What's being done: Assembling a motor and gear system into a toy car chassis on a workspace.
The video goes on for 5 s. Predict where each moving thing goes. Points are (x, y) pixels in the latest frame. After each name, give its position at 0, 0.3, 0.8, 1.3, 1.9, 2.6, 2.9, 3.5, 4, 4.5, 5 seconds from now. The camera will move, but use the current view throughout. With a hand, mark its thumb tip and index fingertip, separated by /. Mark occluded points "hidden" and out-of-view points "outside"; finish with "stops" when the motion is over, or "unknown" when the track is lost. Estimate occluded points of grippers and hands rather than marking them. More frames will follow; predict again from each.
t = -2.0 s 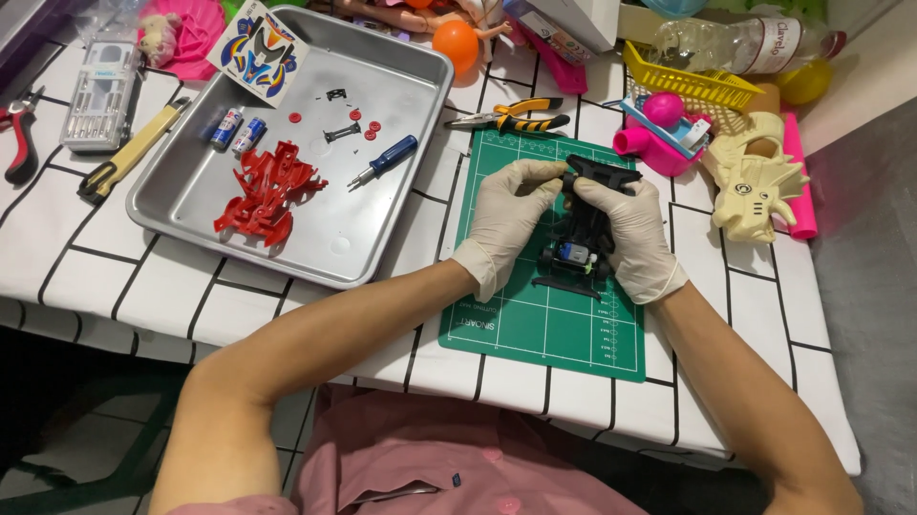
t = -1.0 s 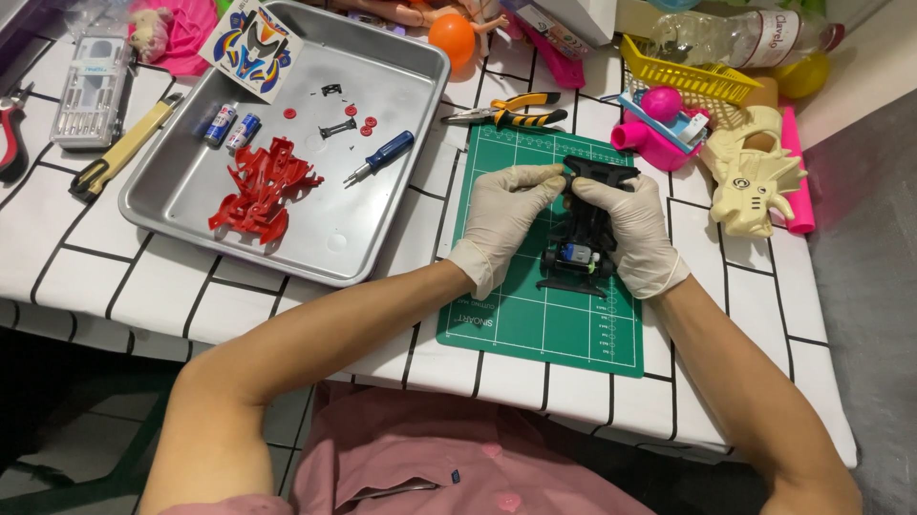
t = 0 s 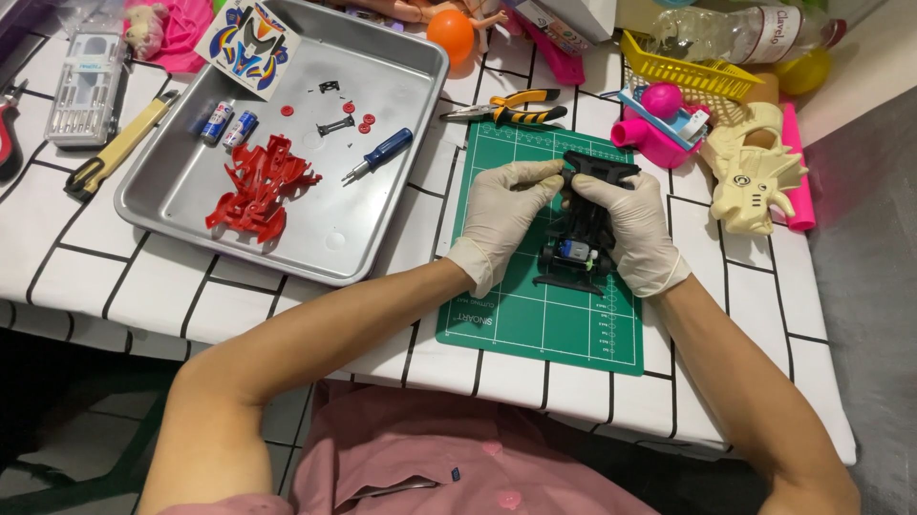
left hand: (567, 174)/(563, 160) (568, 177)/(563, 160) (571, 179)/(565, 161) (570, 171)/(564, 155) (566, 173)/(562, 160) (567, 177)/(564, 170) (565, 175)/(562, 162) (571, 188)/(567, 170) (579, 198)/(567, 176) (580, 195)/(567, 175) (573, 185)/(565, 162)

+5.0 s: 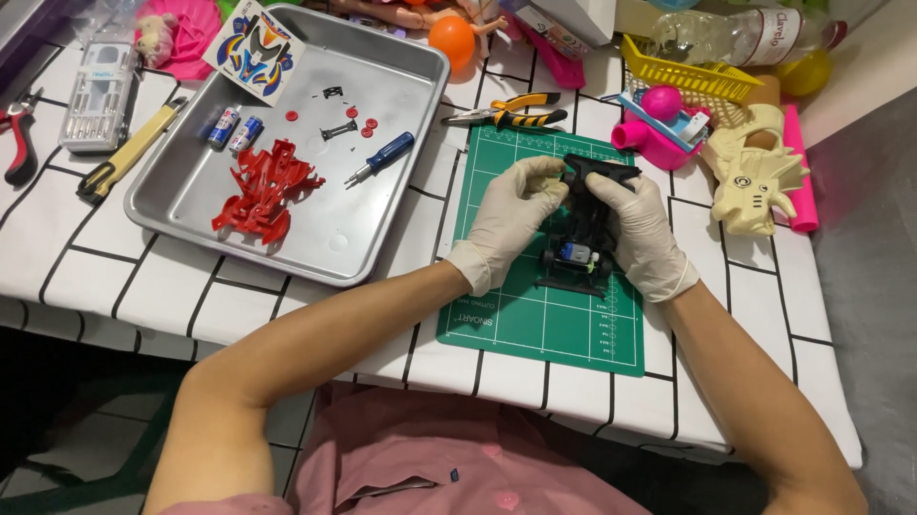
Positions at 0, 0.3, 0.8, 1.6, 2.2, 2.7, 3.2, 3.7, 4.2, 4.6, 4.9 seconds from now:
black toy car chassis with motor: (585, 225) (579, 222) (578, 229) (578, 231) (578, 227) (578, 228) (577, 228) (565, 219) (573, 217) (569, 213) (566, 213)
left hand: (571, 187)/(564, 164) (566, 176)/(567, 166) (558, 174)/(564, 175) (552, 166)/(568, 180) (540, 163)/(563, 175) (565, 175)/(568, 177) (563, 175)/(566, 177) (555, 162)/(554, 166) (557, 160)/(555, 164) (552, 157)/(550, 163) (549, 159)/(547, 161)
right hand: (572, 176)/(580, 170) (577, 171)/(581, 162) (571, 178)/(573, 168) (574, 175)/(569, 166) (578, 171)/(571, 164) (574, 178)/(573, 172) (576, 176)/(576, 169) (565, 197)/(571, 164) (565, 195)/(585, 144) (568, 183)/(588, 142) (567, 185)/(584, 142)

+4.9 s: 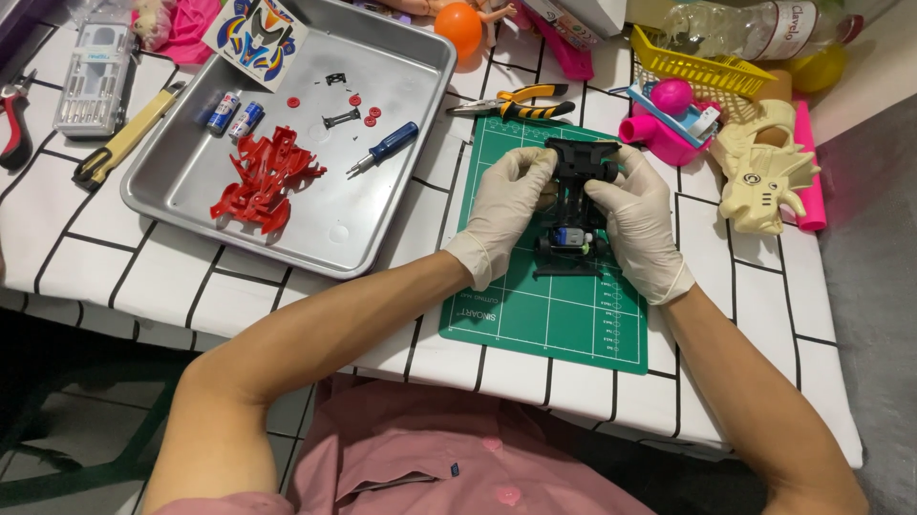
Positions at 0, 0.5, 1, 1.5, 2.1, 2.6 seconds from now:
left hand: (557, 152)/(555, 154) (553, 155)/(551, 156) (547, 151)/(549, 151) (550, 155)/(547, 150) (552, 155)/(546, 146) (558, 135)/(548, 86)
right hand: (575, 179)/(593, 135) (596, 167)/(591, 148) (593, 167)/(587, 153) (594, 161)/(588, 154) (598, 153)/(590, 151) (602, 164)/(599, 143)

